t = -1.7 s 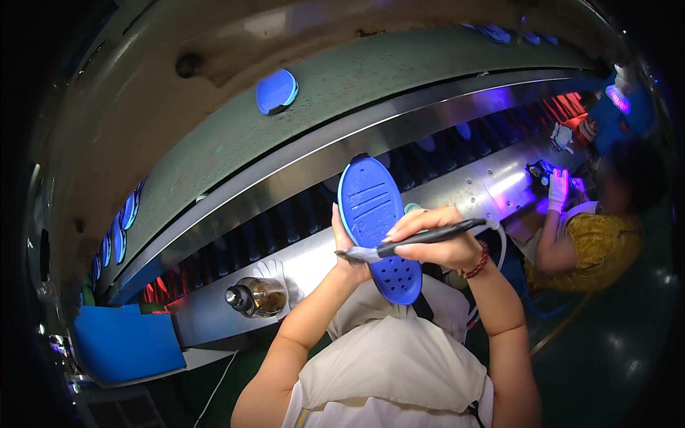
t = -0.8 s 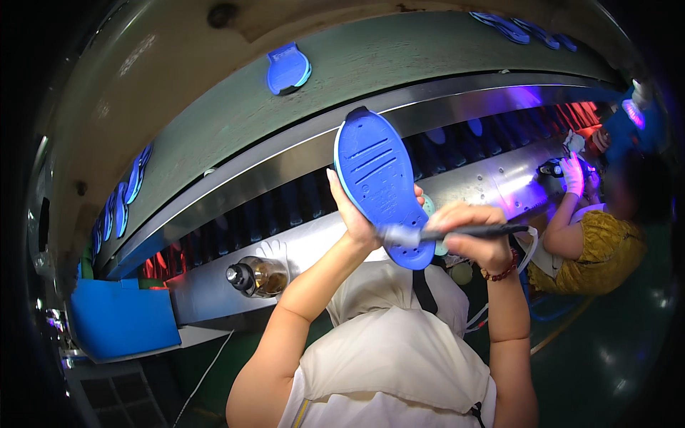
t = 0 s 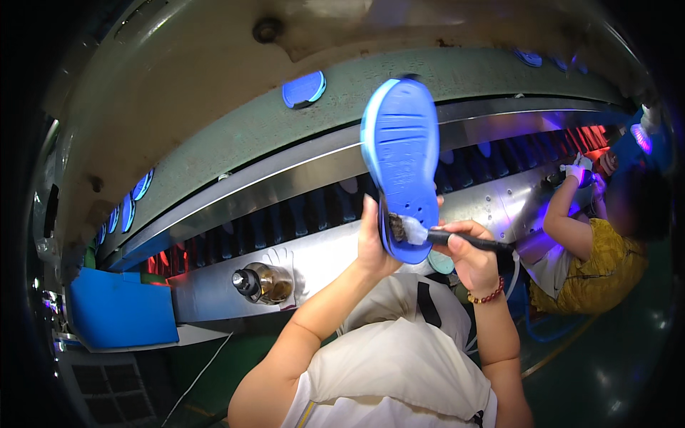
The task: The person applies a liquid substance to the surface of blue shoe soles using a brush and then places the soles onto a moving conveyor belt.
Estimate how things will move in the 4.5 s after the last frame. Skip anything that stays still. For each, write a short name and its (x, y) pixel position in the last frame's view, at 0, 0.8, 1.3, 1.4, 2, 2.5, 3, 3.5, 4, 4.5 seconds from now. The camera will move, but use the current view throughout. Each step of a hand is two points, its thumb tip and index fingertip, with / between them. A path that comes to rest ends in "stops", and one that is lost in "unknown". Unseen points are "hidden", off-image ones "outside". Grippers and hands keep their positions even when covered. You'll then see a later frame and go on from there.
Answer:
black-handled glue brush with feed tube: (449, 238) (469, 255) (472, 276) (467, 250) (457, 235) (467, 244) (454, 237) (465, 251) (483, 240) (484, 232)
blue shoe sole: (404, 171) (428, 233) (405, 223) (398, 213) (413, 220) (399, 188) (412, 157) (425, 145) (455, 212) (441, 207)
left hand: (357, 186)/(414, 173) (404, 216)/(421, 227) (346, 180)/(397, 200) (344, 184)/(407, 190) (364, 190)/(424, 192) (343, 162)/(403, 156) (372, 171)/(412, 161) (386, 155)/(423, 154) (439, 191)/(453, 207) (418, 191)/(438, 203)
right hand: (450, 243)/(444, 230) (461, 271)/(453, 260) (465, 281)/(462, 268) (460, 258)/(457, 245) (441, 246)/(439, 233) (458, 256)/(454, 246) (446, 248)/(444, 232) (450, 261)/(446, 250) (474, 254)/(465, 249) (480, 245)/(470, 232)

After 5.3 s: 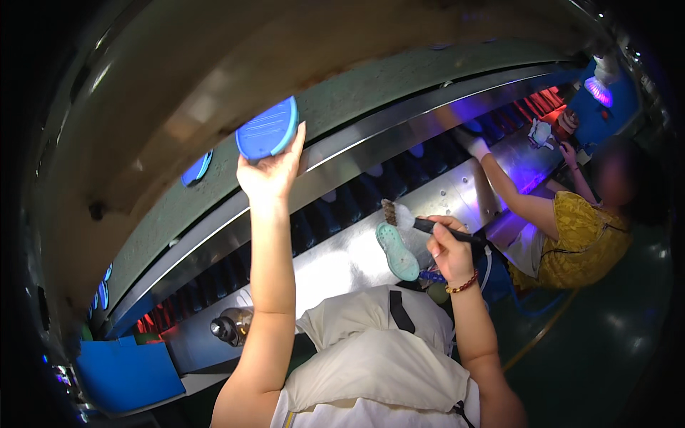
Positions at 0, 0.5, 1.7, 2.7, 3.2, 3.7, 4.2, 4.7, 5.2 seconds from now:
black-handled glue brush with feed tube: (430, 227) (463, 240) (406, 245) (377, 290) (392, 302) (397, 284) (386, 283) (406, 289) (420, 301)
blue shoe sole: (268, 128) hidden (243, 125) stops
blue shoe sole: hidden hidden (326, 306) (308, 304) (264, 283) (256, 274) (282, 258) (320, 294) (308, 308)
left hand: (249, 148)/(282, 122) (443, 39)/(431, 30) (310, 251)/(371, 247) (292, 242)/(353, 232) (258, 234)/(321, 211) (249, 222)/(314, 195) (300, 237)/(347, 222) (349, 250)/(371, 258) (325, 259)/(349, 266)
right hand: (437, 228)/(433, 220) (447, 247)/(446, 236) (410, 248)/(405, 236) (369, 290)/(361, 279) (375, 308)/(368, 299) (386, 296)/(378, 284) (383, 291)/(376, 278) (402, 303)/(388, 294) (414, 303)/(402, 297)

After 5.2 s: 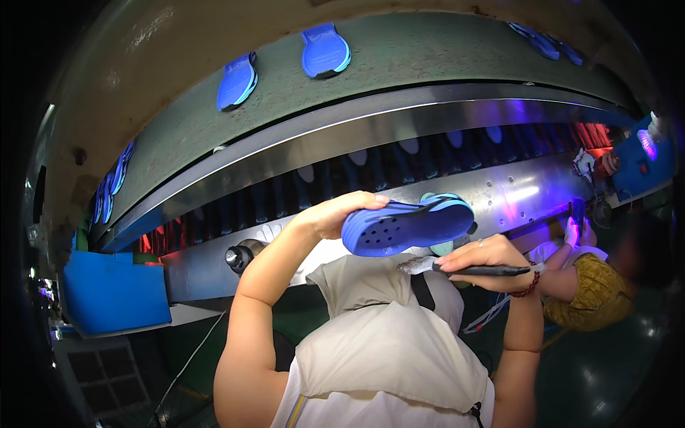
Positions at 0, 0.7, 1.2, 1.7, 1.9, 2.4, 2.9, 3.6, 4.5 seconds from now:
black-handled glue brush with feed tube: (466, 269) (452, 238) (454, 271) (467, 222) (457, 249) (470, 230) (483, 252) (491, 217) (503, 210)
blue shoe sole: (408, 226) (394, 207) (376, 188) (403, 151) (406, 152) (419, 140) (445, 207) (426, 203) (377, 40)
left hand: (386, 202)/(402, 217) (349, 172)/(414, 174) (325, 160)/(399, 147) (365, 153)/(421, 144) (378, 159)/(422, 150) (391, 145)/(425, 140) (441, 176)/(454, 196) (417, 179)/(436, 194) (480, 41)/(486, 56)
right hand: (458, 270)/(451, 260) (437, 241)/(435, 228) (445, 264)/(439, 250) (461, 233)/(460, 219) (456, 247)/(453, 233) (461, 237)/(456, 222) (471, 255)/(462, 245) (480, 226)/(472, 215) (505, 207)/(495, 203)

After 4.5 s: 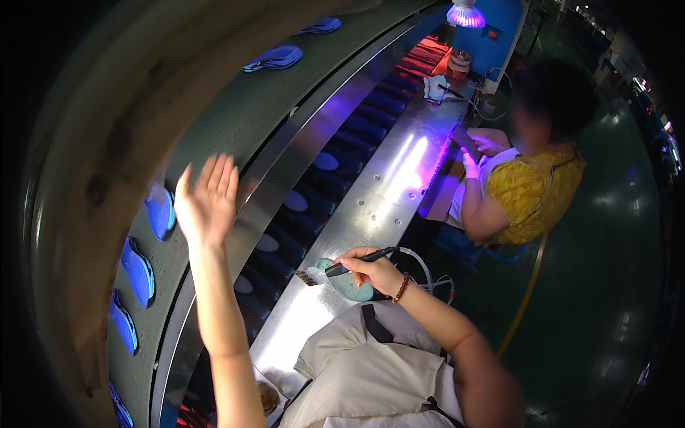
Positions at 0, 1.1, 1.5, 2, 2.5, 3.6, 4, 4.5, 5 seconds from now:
black-handled glue brush with feed tube: (348, 264) (355, 251) (308, 287) (256, 312) (278, 364) (297, 363) (290, 367) (297, 367) (289, 341)
blue shoe sole: (273, 59) (199, 260) (233, 338) (265, 354) (253, 364) (209, 369) (217, 343) (265, 360) (252, 367)
left hand: (186, 169)/(215, 156) (202, 291)/(195, 289) (230, 370)/(249, 331) (232, 355)/(260, 324) (220, 365)/(248, 335) (186, 381)/(198, 339) (218, 364)/(231, 338) (249, 360)/(270, 347) (223, 370)/(247, 359)
right hand: (345, 262)/(337, 264) (359, 252)/(352, 246) (316, 286)/(299, 277) (253, 318)/(248, 311) (280, 374)/(268, 368) (303, 367)/(288, 368) (294, 374)/(282, 369) (306, 376)/(291, 377) (297, 350)/(283, 350)

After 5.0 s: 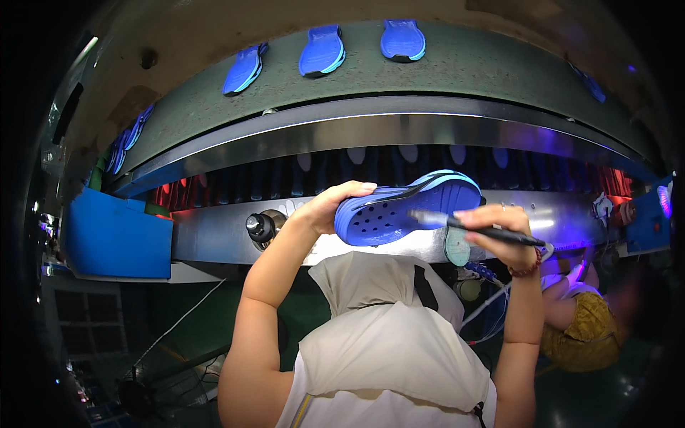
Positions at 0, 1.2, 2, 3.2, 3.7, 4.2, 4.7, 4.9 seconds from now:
black-handled glue brush with feed tube: (473, 227) (460, 254) (464, 238) (498, 243) (501, 229) (520, 237) (520, 256) (524, 269)
blue shoe sole: (407, 210) (387, 193) (433, 157) (453, 214) (480, 206) hidden hidden hidden
left hand: (367, 183)/(390, 200) (332, 164)/(403, 156) (392, 168)/(422, 154) (437, 195)/(447, 200) (450, 186)/(467, 199) (466, 70)/(479, 82) (555, 106)/(550, 91) (552, 107)/(550, 94)
right hand: (463, 239)/(460, 227) (444, 254)/(442, 242) (455, 252)/(454, 241) (488, 253)/(482, 240) (494, 222)/(498, 215) (524, 236)/(520, 232) (525, 259)/(521, 253) (525, 265)/(520, 260)

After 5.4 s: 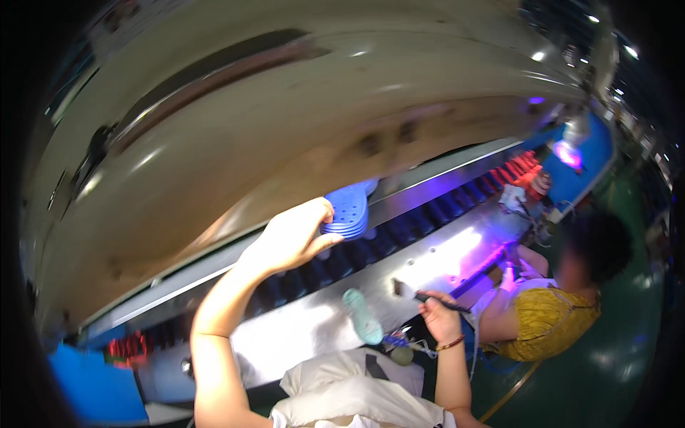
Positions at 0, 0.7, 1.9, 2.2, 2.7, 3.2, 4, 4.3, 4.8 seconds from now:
black-handled glue brush with feed tube: (428, 300) (336, 325) (304, 366) (311, 377) (322, 351) (326, 375) (350, 344) (354, 354) (345, 365)
blue shoe sole: (349, 208) (280, 357) (239, 371) (209, 369) (210, 353) (276, 341) (271, 361) (255, 351) (270, 349)
left hand: (336, 238)/(326, 223) (266, 328)/(313, 323) (218, 335)/(272, 317) (199, 341)/(247, 312) (202, 323)/(248, 297) (264, 324)/(289, 320) (253, 326)/(286, 329) (232, 312)/(278, 299) (240, 313)/(293, 298)
right hand: (430, 303)/(428, 293) (337, 327)/(331, 317) (299, 372)/(291, 364) (307, 385)/(298, 378) (320, 358)/(313, 350) (326, 385)/(312, 377) (353, 360)/(343, 352) (349, 360)/(341, 350) (335, 369)/(328, 362)

